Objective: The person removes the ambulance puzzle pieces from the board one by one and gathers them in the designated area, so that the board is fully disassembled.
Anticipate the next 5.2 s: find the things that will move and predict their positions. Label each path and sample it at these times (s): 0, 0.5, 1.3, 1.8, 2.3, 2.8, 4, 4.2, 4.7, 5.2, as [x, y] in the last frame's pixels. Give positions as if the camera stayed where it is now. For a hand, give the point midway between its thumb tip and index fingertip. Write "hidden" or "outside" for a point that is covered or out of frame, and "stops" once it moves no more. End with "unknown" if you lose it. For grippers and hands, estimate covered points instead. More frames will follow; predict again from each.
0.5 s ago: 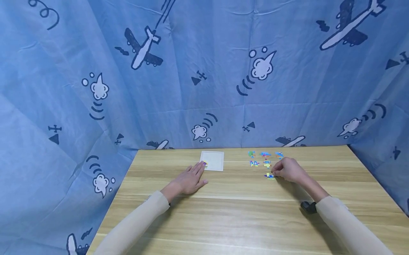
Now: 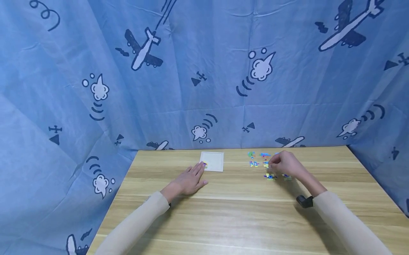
yellow and blue puzzle piece: [204, 165] [204, 165] [204, 165] [204, 165] [204, 165] [204, 165] [208, 160] [210, 159] [221, 158] [237, 161]
right hand: [275, 167] [254, 155] [218, 157] [212, 162] [211, 165] [212, 163] [215, 157] [219, 155] [230, 154] [245, 157]

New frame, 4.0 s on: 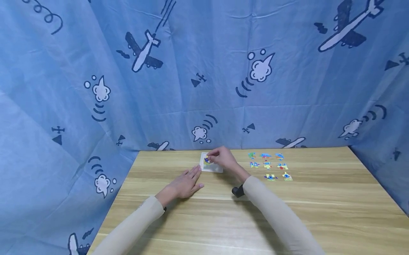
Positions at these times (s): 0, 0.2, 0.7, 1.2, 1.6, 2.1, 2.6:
yellow and blue puzzle piece: [208, 161] [210, 160] [221, 158] [236, 162] [248, 169] [256, 174] [257, 175]
right hand: [215, 157] [219, 155] [230, 154] [244, 158] [257, 165] [264, 171] [264, 172]

